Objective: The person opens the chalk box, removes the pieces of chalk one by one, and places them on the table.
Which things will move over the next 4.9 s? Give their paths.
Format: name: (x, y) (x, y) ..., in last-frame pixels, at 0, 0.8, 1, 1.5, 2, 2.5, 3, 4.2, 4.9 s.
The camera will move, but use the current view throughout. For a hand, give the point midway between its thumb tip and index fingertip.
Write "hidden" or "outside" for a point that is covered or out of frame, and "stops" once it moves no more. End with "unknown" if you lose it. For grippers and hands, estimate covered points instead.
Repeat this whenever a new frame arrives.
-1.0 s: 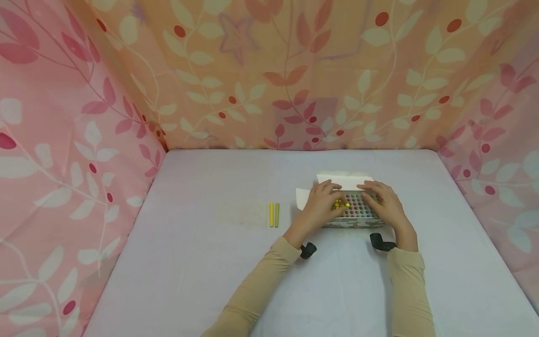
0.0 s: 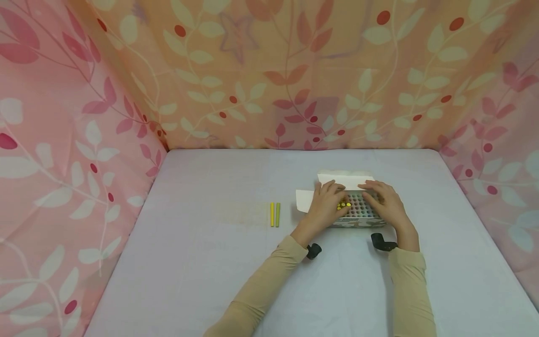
yellow chalk stick: (349, 205) (350, 203) (351, 201) (347, 197) (329, 195) (310, 195) (290, 194) (267, 215) (267, 216)
left hand: (348, 206) (350, 202) (351, 199) (346, 196) (329, 192) (309, 189) (288, 188) (266, 203) (266, 203)

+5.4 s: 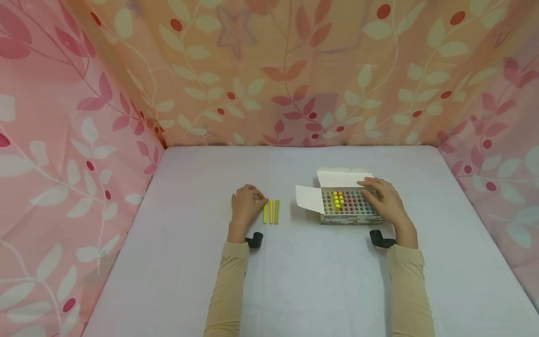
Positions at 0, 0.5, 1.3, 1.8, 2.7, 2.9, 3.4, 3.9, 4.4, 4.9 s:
left hand: (264, 202) (263, 200) (274, 192) (295, 189) (328, 192) (335, 195) (341, 194) stops

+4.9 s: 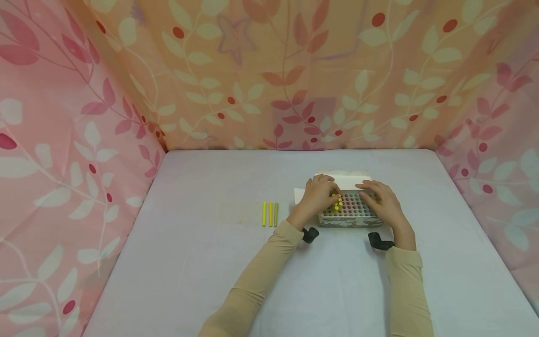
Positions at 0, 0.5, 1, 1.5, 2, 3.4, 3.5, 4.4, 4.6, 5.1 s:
orange chalk stick: (340, 196) (340, 194) (339, 191) (332, 188) (314, 185) (270, 199) (267, 201) (258, 215) stops
left hand: (340, 197) (341, 195) (340, 185) (330, 179) (311, 176) (268, 191) (266, 192) (256, 203) stops

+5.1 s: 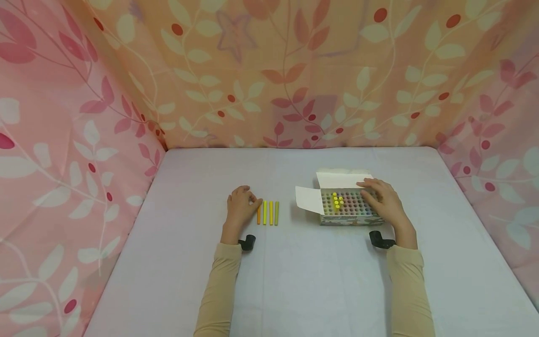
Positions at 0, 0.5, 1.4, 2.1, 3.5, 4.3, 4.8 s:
left hand: (257, 204) (257, 203) (264, 196) (288, 186) (338, 197) (340, 199) (341, 200)

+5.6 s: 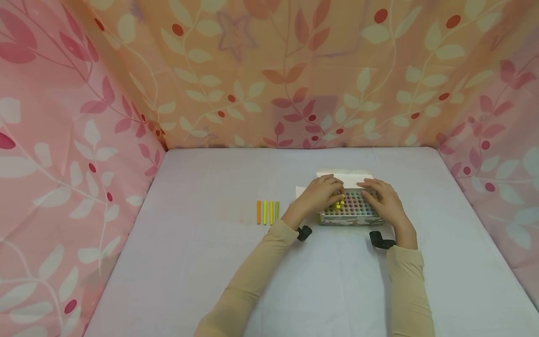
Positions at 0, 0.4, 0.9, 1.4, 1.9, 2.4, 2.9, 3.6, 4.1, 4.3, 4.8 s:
yellow chalk stick: (342, 197) (342, 194) (341, 193) (332, 191) (316, 190) (297, 190) (280, 191) (261, 199) (253, 211) stops
left hand: (344, 197) (343, 192) (341, 189) (331, 185) (314, 185) (297, 186) (280, 187) (259, 190) (252, 198) stops

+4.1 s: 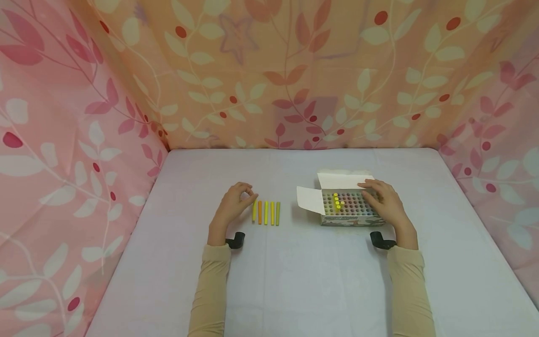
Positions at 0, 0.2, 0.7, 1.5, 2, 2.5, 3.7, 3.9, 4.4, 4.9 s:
left hand: (253, 198) (253, 201) (252, 202) (252, 203) (252, 204) (255, 198) (299, 192) (307, 194) (326, 203) (337, 208)

